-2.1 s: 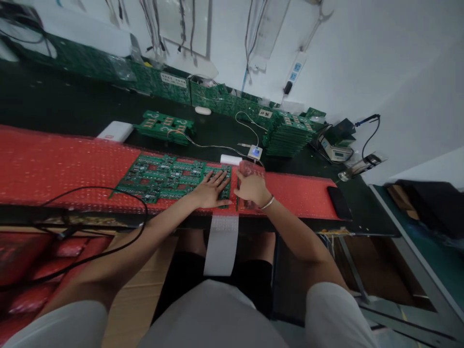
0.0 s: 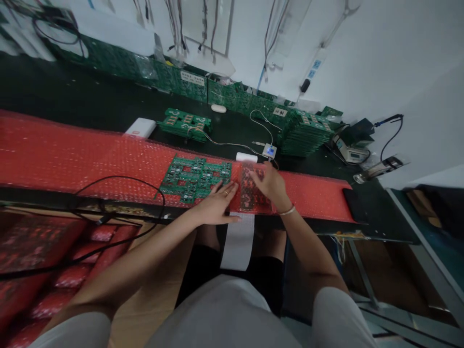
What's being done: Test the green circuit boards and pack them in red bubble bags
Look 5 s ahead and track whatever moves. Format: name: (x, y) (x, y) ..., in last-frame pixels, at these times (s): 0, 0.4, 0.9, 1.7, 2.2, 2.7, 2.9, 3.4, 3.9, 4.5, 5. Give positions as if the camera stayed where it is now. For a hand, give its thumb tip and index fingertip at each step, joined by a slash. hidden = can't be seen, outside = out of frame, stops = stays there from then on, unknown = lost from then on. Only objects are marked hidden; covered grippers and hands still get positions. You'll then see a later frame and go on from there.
red bubble wrap bundle: (254, 188) (262, 186) (287, 186) (279, 182) (253, 190) (257, 186) (257, 186) (249, 181) (214, 181) (209, 188) (224, 164)
green circuit board: (183, 178) (183, 178) (183, 178) (183, 178) (223, 186) (225, 186) (222, 189) (215, 189) (196, 198) hidden hidden
green circuit board: (215, 182) (221, 185) (248, 191) (254, 190) hidden hidden hidden hidden hidden hidden hidden
left hand: (238, 219)/(238, 185) (247, 211)/(246, 190) (252, 208)/(253, 189) (259, 205)/(262, 189) (231, 188)/(231, 176) (237, 197)/(239, 186) (228, 197)/(226, 180) (222, 199)/(221, 181) (193, 179)/(200, 170) (185, 180)/(178, 184) (223, 180)/(192, 151)
right hand: (249, 176)/(260, 166) (261, 180)/(263, 175) (287, 179)/(287, 164) (273, 175)/(272, 167) (241, 179)/(248, 165) (258, 181)/(265, 163) (260, 181)/(268, 158) (248, 177)/(247, 164) (199, 178)/(204, 158) (214, 183)/(219, 179) (217, 180)/(229, 166)

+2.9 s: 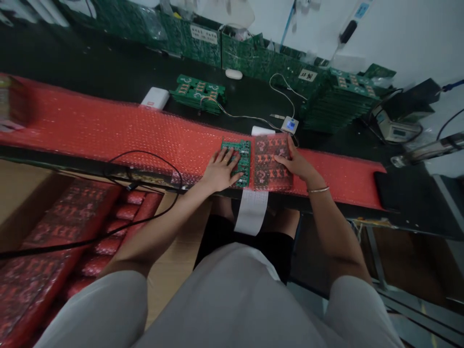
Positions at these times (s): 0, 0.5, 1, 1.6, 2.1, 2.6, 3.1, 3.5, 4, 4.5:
red bubble wrap bundle: (272, 162) (264, 157) (227, 155) (222, 161) (236, 135) (237, 141) (179, 252) (87, 305) outside outside
green circuit board: (235, 162) (228, 163) (209, 170) hidden hidden hidden hidden hidden hidden hidden
long black cable: (181, 181) (181, 181) (181, 181) (181, 181) (181, 181) (181, 181) (181, 181) (181, 181) (181, 181) (138, 189)
left hand: (241, 172)/(239, 154) (235, 174)/(234, 155) (206, 152)/(212, 143) (198, 152)/(192, 156) (235, 153)/(202, 118) unknown
right hand: (276, 156)/(287, 131) (263, 152)/(262, 137) (211, 150)/(216, 129) (227, 156)/(232, 153) (229, 152)/(242, 138) (219, 191)/(229, 168) (190, 281)/(177, 258) (181, 263)/(165, 252) (108, 241)/(91, 203) (36, 226)/(34, 219)

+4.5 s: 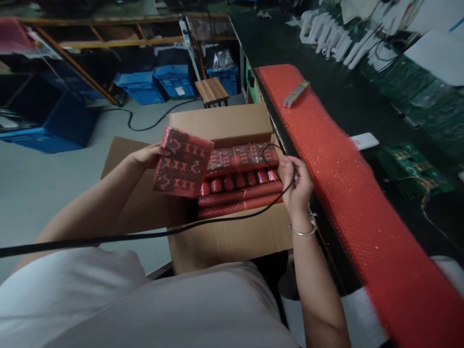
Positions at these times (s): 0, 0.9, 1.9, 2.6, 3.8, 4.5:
red bubble wrap bundle: (183, 163) (195, 151) (205, 155) (210, 156) (208, 158) (255, 178)
long black cable: (293, 176) (355, 200) (358, 205) (357, 205) (353, 205) (410, 238)
left hand: (175, 136)/(182, 150) (185, 143)/(194, 138) (196, 148)/(200, 142) (200, 149)/(203, 144) (200, 150)/(202, 145) (262, 167)/(261, 169)
right hand: (291, 166)/(285, 159) (351, 190)/(346, 184) (356, 194)/(350, 188) (355, 194)/(350, 189) (351, 196)/(347, 190) (410, 217)/(401, 209)

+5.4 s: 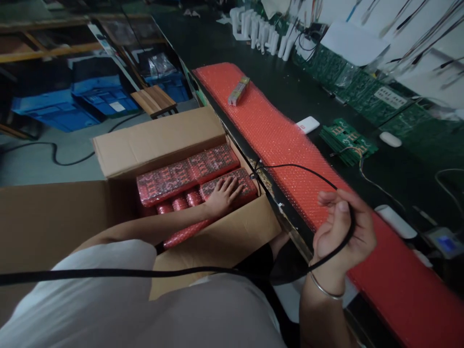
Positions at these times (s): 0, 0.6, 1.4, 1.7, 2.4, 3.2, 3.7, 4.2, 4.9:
green circuit board: hidden hidden hidden hidden hidden hidden hidden (418, 124) outside
green circuit board: hidden hidden hidden hidden hidden hidden hidden (410, 123) (413, 257)
green circuit board: hidden hidden hidden hidden hidden hidden hidden (414, 123) (455, 282)
green circuit board: hidden hidden hidden hidden hidden hidden hidden (412, 123) (436, 271)
green circuit board: hidden hidden hidden hidden hidden hidden hidden (394, 122) (443, 275)
long black cable: (352, 217) (324, 214) (273, 227) (269, 225) (294, 194) stops
left hand: (236, 200)/(242, 186) (237, 199)/(240, 181) (227, 195)/(225, 182) (227, 203)/(227, 187) (315, 159)/(309, 157) (332, 142)/(346, 136) (339, 129)/(340, 133) (420, 114)/(423, 108) outside
right hand: (342, 204)/(337, 196) (318, 218)/(315, 203) (276, 248)/(272, 237) (268, 241)/(265, 226) (410, 313)/(406, 297) (435, 314)/(424, 307) (428, 307)/(416, 300) outside outside

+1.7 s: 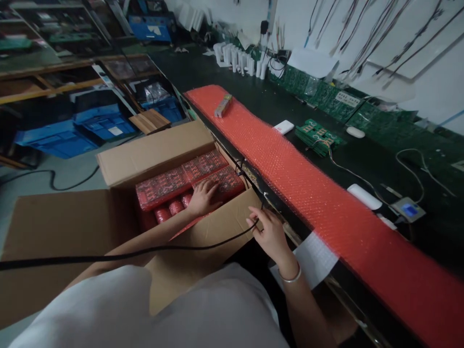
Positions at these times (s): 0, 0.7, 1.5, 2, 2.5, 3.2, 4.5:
green circuit board: hidden hidden hidden hidden (347, 112) outside outside
green circuit board: hidden hidden hidden hidden (344, 113) (377, 222) (425, 278)
green circuit board: hidden hidden hidden hidden (346, 112) (401, 230) (376, 237)
green circuit board: hidden hidden hidden hidden (345, 113) (391, 227) (329, 193)
green circuit board: hidden hidden hidden hidden (337, 114) (394, 228) (325, 192)
long black cable: (259, 217) (277, 186) stops
left hand: (218, 200)/(216, 186) (278, 147)/(276, 148) (304, 138)/(315, 133) (306, 126)/(309, 130) (347, 105)/(348, 101) (419, 209)/(413, 216) (339, 176)/(340, 178)
right hand: (250, 220)/(246, 207) (369, 260)/(368, 250) (399, 265)/(395, 266) (393, 260)/(390, 262) (425, 236)/(419, 232) outside (396, 245)/(393, 252)

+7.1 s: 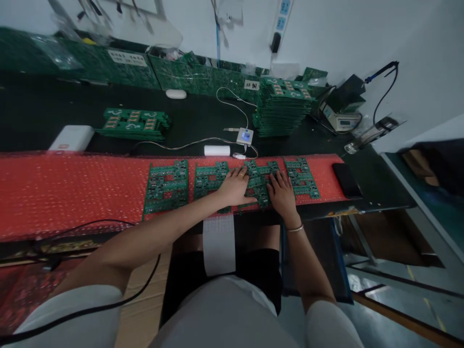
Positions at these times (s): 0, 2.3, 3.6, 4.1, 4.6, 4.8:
thin test cable with white connector: (255, 153) hidden hidden (280, 168) (293, 159) (299, 156)

